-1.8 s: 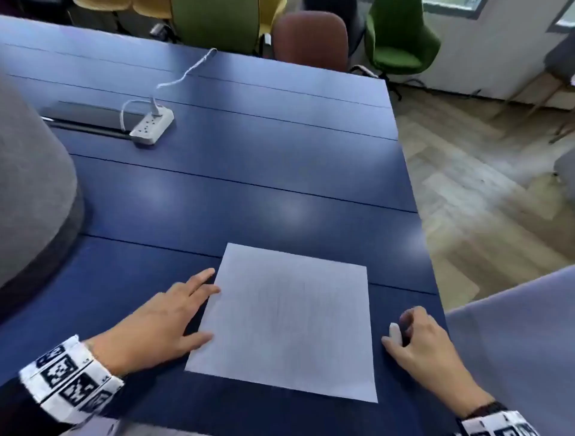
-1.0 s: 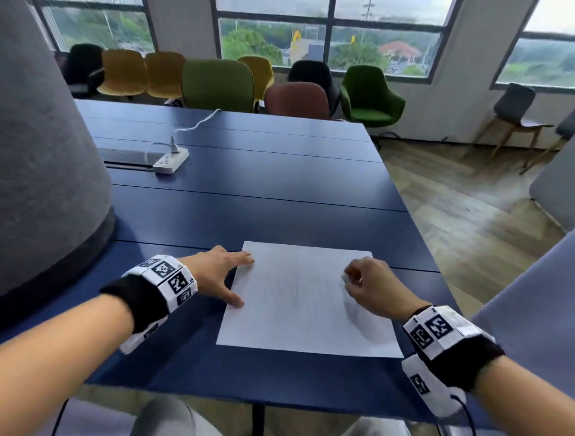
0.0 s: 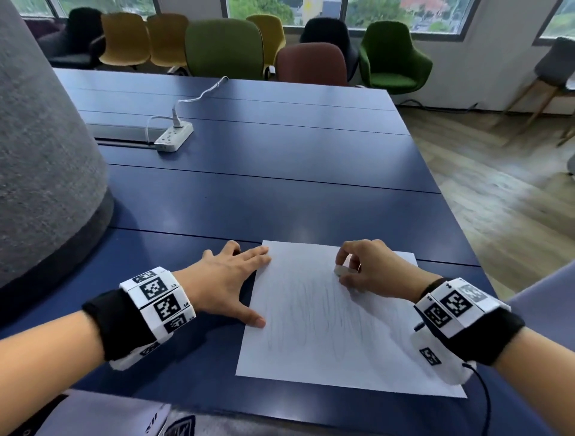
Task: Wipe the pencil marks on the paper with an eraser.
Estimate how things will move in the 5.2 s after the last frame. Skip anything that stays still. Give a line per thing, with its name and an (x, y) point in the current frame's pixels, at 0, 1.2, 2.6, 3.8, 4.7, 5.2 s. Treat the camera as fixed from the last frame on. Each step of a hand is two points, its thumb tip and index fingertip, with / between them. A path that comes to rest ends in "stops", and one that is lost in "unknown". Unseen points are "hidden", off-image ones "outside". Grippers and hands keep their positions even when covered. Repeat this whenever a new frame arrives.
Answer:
small white eraser: (341, 271) (272, 259) (266, 264) (268, 269) (261, 317) (261, 298)
left hand: (266, 325)/(271, 254) (264, 332)/(267, 241) (263, 331)/(269, 240) (246, 349)/(270, 254) stops
right hand: (338, 272)/(339, 269) (274, 259)/(272, 257) (269, 264)/(267, 265) (270, 267)/(268, 268) (264, 314)/(263, 315) (261, 296)/(263, 294)

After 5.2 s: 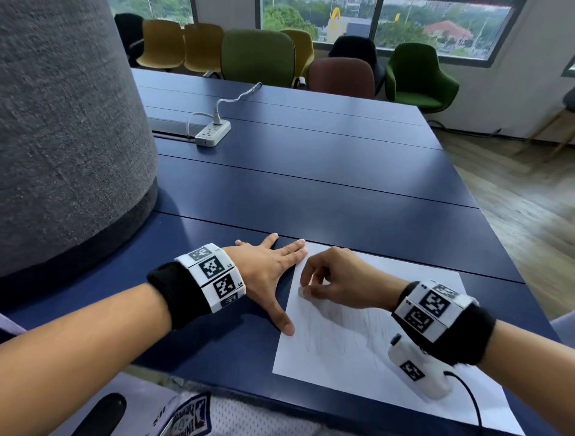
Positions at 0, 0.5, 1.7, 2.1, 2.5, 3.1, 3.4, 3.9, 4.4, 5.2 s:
small white eraser: (303, 291) (299, 304) (303, 317) (310, 343) (310, 292) (312, 259) (318, 258) (306, 306) (317, 286) (313, 293)
left hand: (291, 337)/(307, 248) (291, 337)/(308, 254) (283, 348)/(305, 255) (284, 349)/(305, 255) (283, 350)/(307, 255) (284, 348)/(308, 254) (285, 349)/(307, 253) (281, 353)/(309, 259) (283, 351)/(304, 253) (291, 349)/(308, 256)
right hand: (303, 289)/(304, 287) (302, 302)/(302, 301) (306, 316)/(305, 315) (310, 343)/(310, 340) (314, 294)/(314, 291) (313, 258)/(315, 257) (316, 257)/(320, 254) (308, 305)/(310, 304) (316, 286)/(320, 283) (314, 292)/(316, 288)

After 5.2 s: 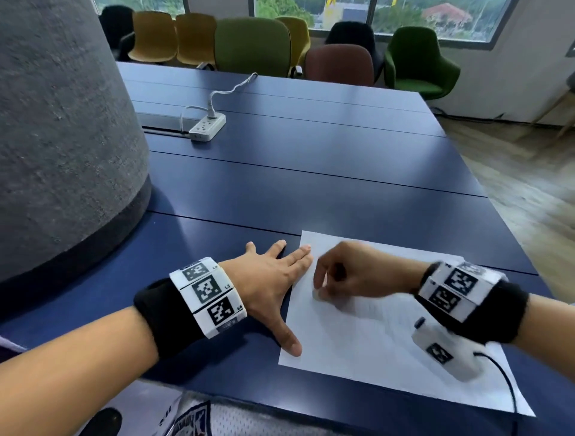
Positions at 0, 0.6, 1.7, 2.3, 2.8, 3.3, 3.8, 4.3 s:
small white eraser: (317, 294) (319, 262) (322, 279) (323, 292) (331, 250) (324, 263) (323, 272) (321, 320)
right hand: (319, 293)/(321, 289) (319, 262)/(324, 259) (323, 277)/(324, 273) (324, 291)/(325, 288) (330, 248)/(335, 245) (325, 262)/(329, 260) (324, 272)/(327, 270) (321, 318)/(321, 314)

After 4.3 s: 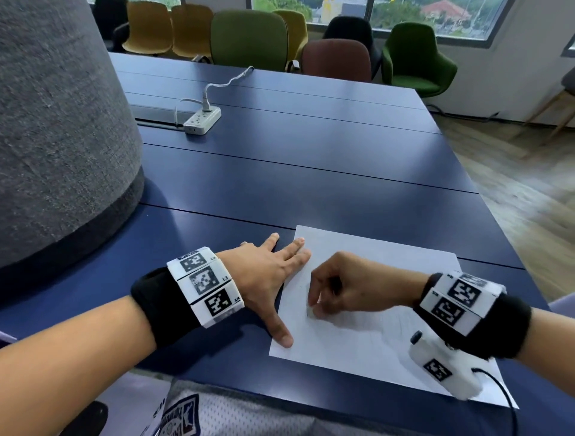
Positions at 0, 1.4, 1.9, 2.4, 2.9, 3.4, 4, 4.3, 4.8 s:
small white eraser: (312, 311) (316, 253) (309, 267) (327, 244) (319, 271) (323, 239) (335, 275) (361, 281) (361, 283)
left hand: (287, 345)/(309, 250) (287, 347)/(307, 245) (287, 345)/(307, 245) (288, 346)/(307, 245) (286, 346)/(307, 246) (285, 351)/(306, 248) (285, 349)/(305, 247) (281, 347)/(291, 246) (301, 354)/(298, 280)
right hand: (312, 309)/(312, 305) (314, 252)/(319, 251) (311, 268)/(311, 266) (326, 244)/(330, 242) (320, 272)/(323, 270) (321, 238)/(325, 237) (334, 276)/(338, 273) (361, 283)/(371, 281) (362, 285)/(370, 280)

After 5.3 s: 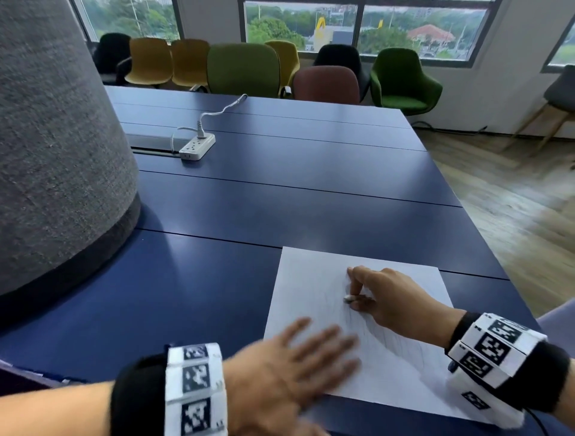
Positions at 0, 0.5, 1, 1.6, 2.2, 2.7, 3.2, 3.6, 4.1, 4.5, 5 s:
small white eraser: (349, 298) (349, 300) (350, 299) (323, 265) (317, 266) (312, 293) (311, 285) (307, 301) (310, 317) (311, 326) (312, 319)
left hand: (318, 404)/(321, 351) (344, 344)/(332, 279) (328, 335)/(324, 281) (297, 331)/(306, 254) (296, 331)/(310, 255) (296, 334)/(302, 256) (294, 339)/(304, 268) (292, 350)/(305, 260) (293, 350)/(304, 263) (293, 350)/(304, 263) (292, 350)/(299, 259)
right hand: (351, 300)/(357, 295) (350, 302)/(356, 296) (347, 303)/(357, 297) (322, 267)/(324, 262) (314, 265)/(316, 266) (309, 295)/(309, 294) (306, 283)/(314, 284) (305, 301)/(310, 303) (310, 319)/(312, 314) (312, 330)/(312, 324) (312, 318)/(317, 314)

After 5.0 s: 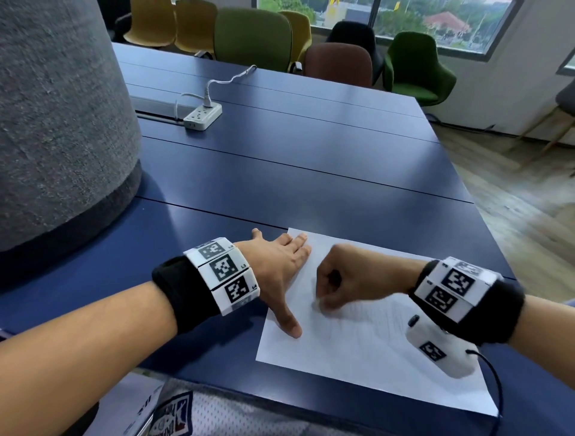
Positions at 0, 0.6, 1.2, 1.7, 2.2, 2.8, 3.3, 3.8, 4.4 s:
small white eraser: (319, 304) (320, 271) (325, 254) (330, 249) (334, 255) (328, 269) (323, 291) (323, 278) (331, 255)
right hand: (319, 303)/(324, 299) (323, 272)/(325, 270) (324, 255)/(331, 255) (327, 250)/(334, 249) (331, 255)/(337, 254) (326, 266)/(331, 266) (322, 290)/(326, 288) (323, 278)/(326, 276) (329, 254)/(335, 253)

